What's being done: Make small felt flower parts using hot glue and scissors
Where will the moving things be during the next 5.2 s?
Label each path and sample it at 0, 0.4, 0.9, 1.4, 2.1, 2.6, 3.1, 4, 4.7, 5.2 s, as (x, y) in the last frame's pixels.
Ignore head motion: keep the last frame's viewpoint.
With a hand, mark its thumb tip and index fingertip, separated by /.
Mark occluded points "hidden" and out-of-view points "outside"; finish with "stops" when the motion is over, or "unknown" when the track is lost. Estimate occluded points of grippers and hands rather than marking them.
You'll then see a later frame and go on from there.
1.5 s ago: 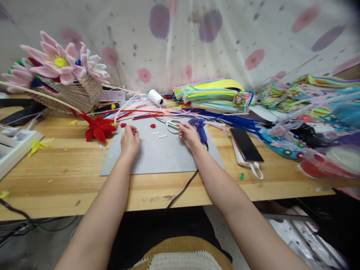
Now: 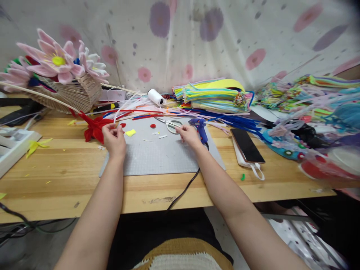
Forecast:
blue hot glue gun: (199, 126) (199, 126) (199, 126) (199, 126) (199, 126) (199, 126) (199, 126) (199, 126) (199, 126) (201, 119)
small white strip: (163, 137) (163, 137) (163, 137) (165, 137) (164, 137) (164, 136) (169, 122) (160, 135) (154, 134) (154, 133)
left hand: (120, 127)/(115, 125) (145, 134)/(144, 124) (162, 143)/(162, 127) (162, 143)/(163, 129) unknown
right hand: (176, 126)/(178, 133) (174, 132)/(173, 133) (168, 133)/(167, 134) (168, 132)/(167, 133) (168, 133)/(166, 134) (168, 133)/(166, 133) (173, 122)/(172, 122) (165, 136)/(164, 136) (202, 139)/(206, 144) (195, 124)/(197, 126)

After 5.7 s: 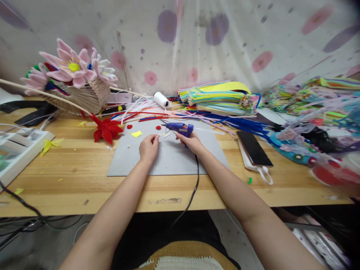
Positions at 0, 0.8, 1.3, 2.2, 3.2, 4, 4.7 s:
blue hot glue gun: (182, 130) (180, 135) (180, 136) (181, 134) (207, 126) stops
small white strip: (161, 135) (160, 136) (160, 136) (161, 135) (158, 134) (144, 131) (127, 128)
left hand: (158, 136)/(160, 138) (158, 137)/(159, 137) (159, 137)/(160, 137) (159, 136)/(160, 137) (156, 135)/(157, 137) (143, 130)/(145, 132) (127, 128)/(130, 128)
right hand: (176, 133)/(178, 138) (174, 140)/(177, 143) (175, 141)/(176, 141) (175, 140)/(177, 139) (202, 130)/(207, 129) (180, 140)/(180, 145) (172, 125)/(175, 125)

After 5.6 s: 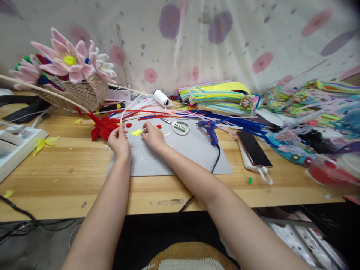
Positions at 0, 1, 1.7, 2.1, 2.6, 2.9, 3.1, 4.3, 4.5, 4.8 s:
small white strip: (122, 127) (159, 137) (166, 146) stops
small yellow felt piece: (141, 132) (175, 135) (169, 143) (168, 145) stops
left hand: (121, 126)/(124, 126) (158, 138)/(158, 139) (165, 146)/(166, 148) (166, 147)/(166, 149) (165, 147)/(166, 148) (166, 147)/(166, 148) (165, 147)/(166, 149) (164, 146)/(163, 137) stops
right hand: (143, 133)/(142, 128) (174, 136)/(174, 132) (170, 141)/(166, 136) (170, 143)/(164, 138) (170, 143)/(164, 139) (170, 144)/(164, 139) (170, 143)/(164, 138) (168, 143)/(164, 137) (167, 144)/(163, 139) (168, 145)/(163, 140)

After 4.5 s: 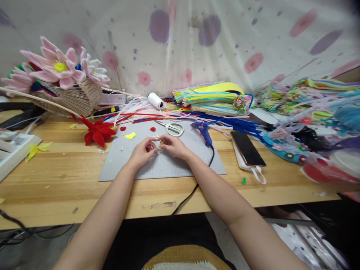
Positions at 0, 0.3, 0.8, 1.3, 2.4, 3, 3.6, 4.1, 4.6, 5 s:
small yellow felt piece: (160, 146) (160, 145) (160, 146) (159, 143) (165, 137) (161, 139) stops
left hand: (157, 149)/(157, 141) (157, 149)/(157, 141) (159, 149)/(158, 140) (158, 148)/(156, 138) (158, 144)/(159, 145) (157, 141)/(158, 143) stops
right hand: (161, 147)/(157, 141) (161, 147)/(157, 143) (161, 148)/(156, 142) (158, 149)/(156, 139) (164, 140)/(167, 132) (159, 145)/(161, 135) (161, 143)/(163, 134) (161, 144)/(163, 135) (159, 144)/(162, 135) (158, 145)/(161, 135)

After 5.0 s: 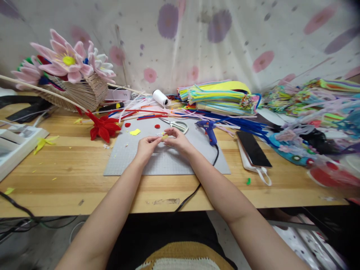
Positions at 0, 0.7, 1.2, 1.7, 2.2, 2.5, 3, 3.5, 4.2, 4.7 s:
right hand: (163, 141)/(165, 132) (162, 137)/(165, 133) (162, 136)/(166, 131) (159, 138)/(163, 130) (159, 136)/(166, 131) (162, 134)/(167, 130) (163, 134)/(168, 130) (162, 134)/(166, 130) (161, 137)/(166, 131) (163, 135)/(168, 130)

